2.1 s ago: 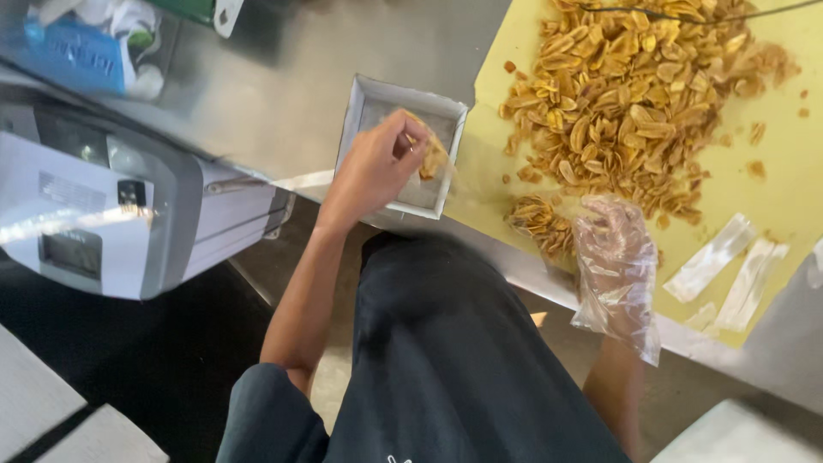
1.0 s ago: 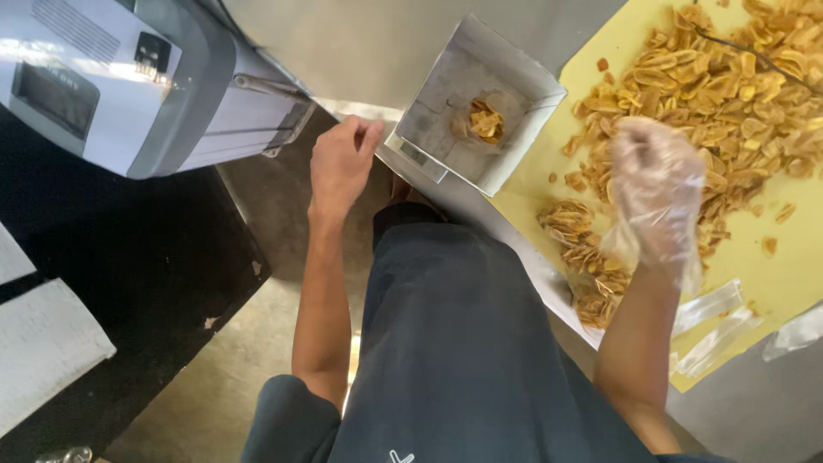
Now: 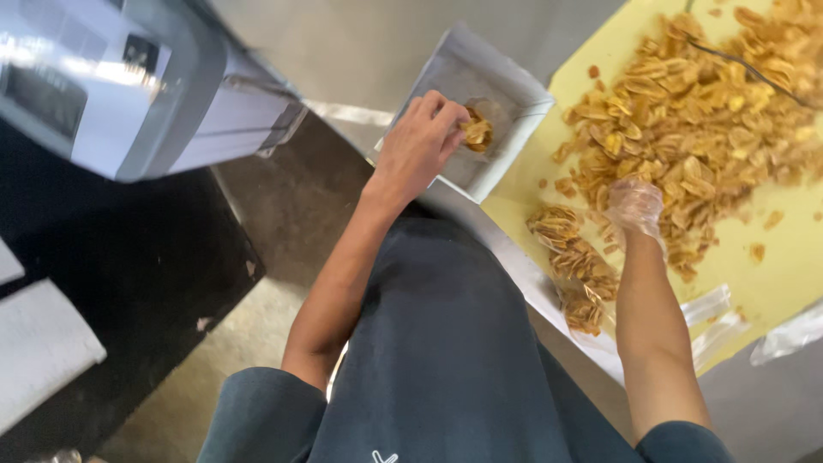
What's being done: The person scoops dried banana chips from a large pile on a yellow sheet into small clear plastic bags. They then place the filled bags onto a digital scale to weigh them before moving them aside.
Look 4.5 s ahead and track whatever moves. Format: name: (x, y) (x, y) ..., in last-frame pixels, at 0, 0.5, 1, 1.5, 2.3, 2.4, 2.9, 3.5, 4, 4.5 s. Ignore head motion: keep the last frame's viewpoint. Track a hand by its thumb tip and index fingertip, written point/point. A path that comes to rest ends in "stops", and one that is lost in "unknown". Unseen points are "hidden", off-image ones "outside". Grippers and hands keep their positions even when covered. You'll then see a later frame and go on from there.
small clear bag of banana chips: (475, 130) (468, 126) (468, 126) (468, 126) (434, 120) (431, 127) outside outside hidden hidden
small clear bag of banana chips: (554, 226) (554, 226) (554, 226) (554, 226) (554, 226) (554, 226) (554, 226) (496, 204) (420, 81) (410, 56)
left hand: (460, 136)/(460, 120) (465, 156)/(466, 143) (423, 156)/(422, 145) (403, 136)/(403, 123) (404, 133)/(419, 111) (415, 119)/(421, 111) outside outside (361, 72)/(359, 42) (354, 90)/(347, 65)
right hand: (617, 193)/(618, 192) (596, 189)/(591, 180) (591, 166)/(590, 162) (522, 152)/(522, 132) (535, 235)/(548, 225) (523, 236)/(538, 225) (499, 235)/(519, 228) (481, 189)/(487, 186) (427, 122)/(423, 108) (631, 150)/(613, 144)

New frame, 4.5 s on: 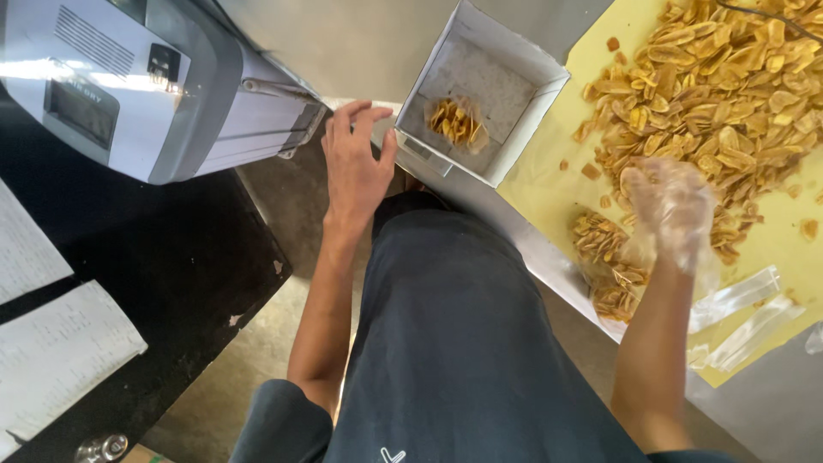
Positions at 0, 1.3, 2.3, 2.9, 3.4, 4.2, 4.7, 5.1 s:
pinch of banana chips: hidden (587, 152) (516, 151) (512, 145) hidden hidden hidden hidden
left hand: (393, 133)/(387, 111) (436, 136)/(434, 113) (432, 137)/(431, 119) (428, 137)/(426, 121) (413, 135)/(411, 118) (385, 165)/(380, 150) (431, 144)/(429, 127) (405, 143)/(403, 125)
right hand: (665, 176)/(647, 170) (593, 154)/(599, 141) (501, 155)/(507, 135) (501, 145)/(502, 133) (588, 127)/(591, 116) (634, 169)/(638, 166) (496, 151)/(506, 141) (587, 178)/(593, 175)

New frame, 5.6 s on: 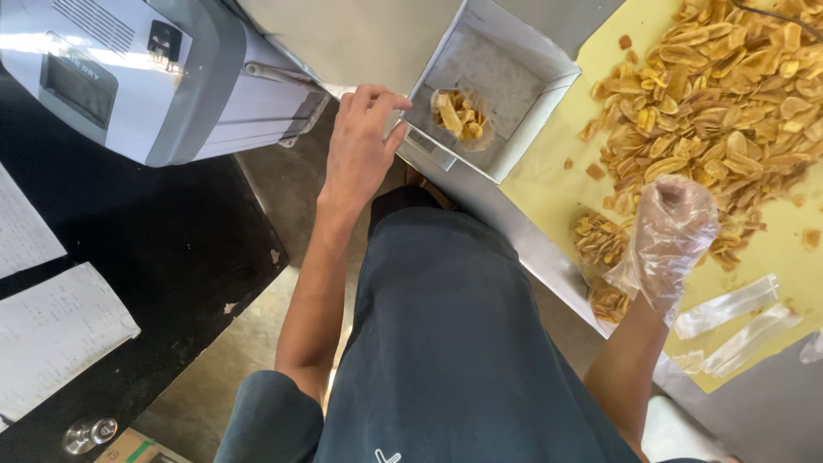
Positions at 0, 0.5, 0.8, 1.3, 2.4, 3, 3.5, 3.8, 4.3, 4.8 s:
small clear bag of banana chips: (459, 116) (439, 88) outside outside outside stops
small clear bag of banana chips: (598, 238) (598, 238) (598, 238) (598, 238) (560, 255) (509, 186) (507, 177) stops
yellow banana chip: hidden hidden hidden hidden hidden hidden hidden hidden (673, 205) (518, 185)
left hand: (405, 127)/(406, 104) (422, 98)/(424, 89) outside outside (483, 220)/(506, 171) (479, 157)/(477, 152) (399, 201)/(393, 195) (391, 196)/(386, 189) (436, 166)/(430, 158) (441, 181)/(435, 173)
right hand: (656, 193)/(659, 192) (648, 200)/(651, 199) (637, 214)/(642, 212) (581, 244)/(589, 247) (568, 265)/(571, 263) (603, 176)/(577, 171) (634, 188)/(664, 184) (664, 205)/(677, 202) (685, 207)/(692, 205) (530, 193)/(543, 186)

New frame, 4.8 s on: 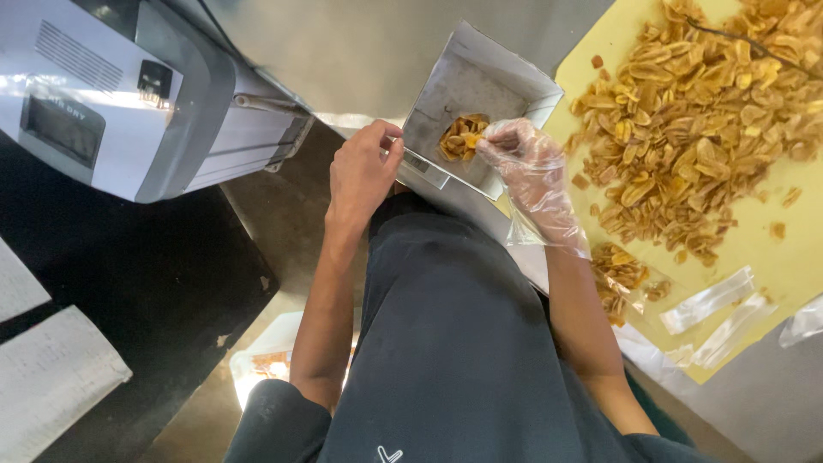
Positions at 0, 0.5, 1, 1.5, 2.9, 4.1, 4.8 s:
small clear bag of banana chips: (462, 138) (462, 138) (462, 138) (458, 119) hidden hidden hidden
small clear bag of banana chips: (620, 266) (620, 266) (620, 266) (620, 266) (620, 266) (499, 103) (522, 88)
yellow banana chip: (472, 140) (484, 127) (643, 158) hidden hidden hidden hidden
left hand: (401, 140)/(397, 133) (389, 137)/(385, 129) (396, 142)/(393, 130) (426, 146)/(439, 129) unknown
right hand: (482, 146)/(494, 140) (498, 125)/(509, 123) (657, 160)/(669, 160) (696, 199)/(733, 192) (561, 319)/(582, 330) (503, 137)/(503, 135) (637, 182)/(673, 167)

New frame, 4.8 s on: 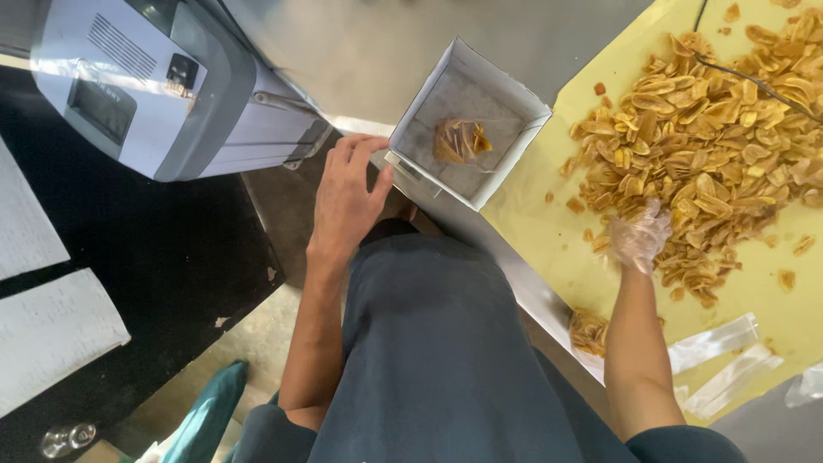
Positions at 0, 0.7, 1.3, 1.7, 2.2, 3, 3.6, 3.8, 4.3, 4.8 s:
small clear bag of banana chips: (460, 140) (460, 140) (454, 137) (532, 47) outside (534, 53) stops
small clear bag of banana chips: (590, 332) (590, 332) (590, 332) (590, 332) (590, 332) (527, 263) (482, 181) stops
yellow banana chip: hidden (604, 184) (609, 248) (609, 248) (609, 248) (609, 248) (609, 248) (609, 248) (639, 243) (680, 252)
left hand: (390, 169)/(385, 142) (403, 162)/(399, 139) (490, 150)/(492, 141) (508, 32)/(500, 29) outside (503, 260)/(540, 236) (452, 182)/(458, 159) (414, 187)/(414, 167) (390, 200)/(388, 187) (444, 186)/(436, 167)
right hand: (614, 214)/(651, 201) (623, 174)/(631, 170) (661, 237)/(705, 229) (624, 345)/(648, 355) (573, 386)/(595, 409) (541, 297)/(553, 267) (589, 243)/(607, 227) (612, 258)/(636, 238) (642, 247)/(641, 245) (676, 253)/(685, 240)

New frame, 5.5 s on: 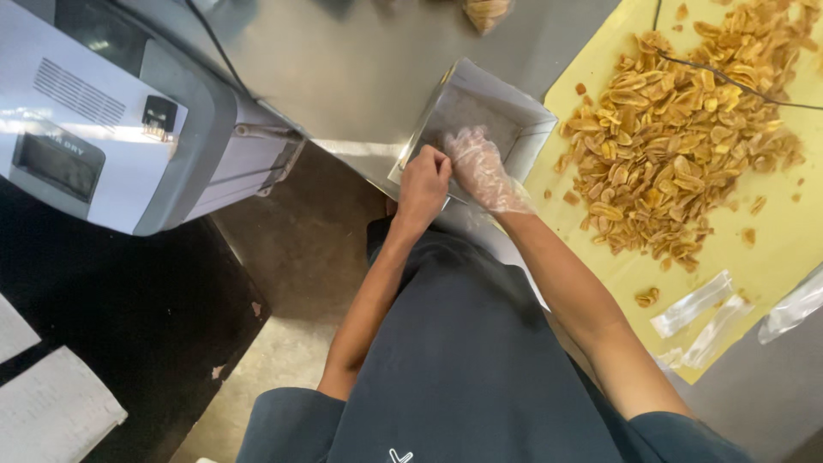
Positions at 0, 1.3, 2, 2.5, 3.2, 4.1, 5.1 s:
left hand: (446, 160)/(439, 161) (382, 159)/(375, 151) (347, 207)/(341, 202) (373, 191)/(366, 186) (380, 190)/(373, 184) (368, 197)/(362, 191) (368, 196)/(362, 191)
right hand: (455, 162)/(454, 145) (460, 140)/(452, 134) (506, 169)/(503, 160) (674, 182)/(684, 168) (663, 172)/(670, 160) (458, 150)/(460, 148) (496, 162)/(506, 163)

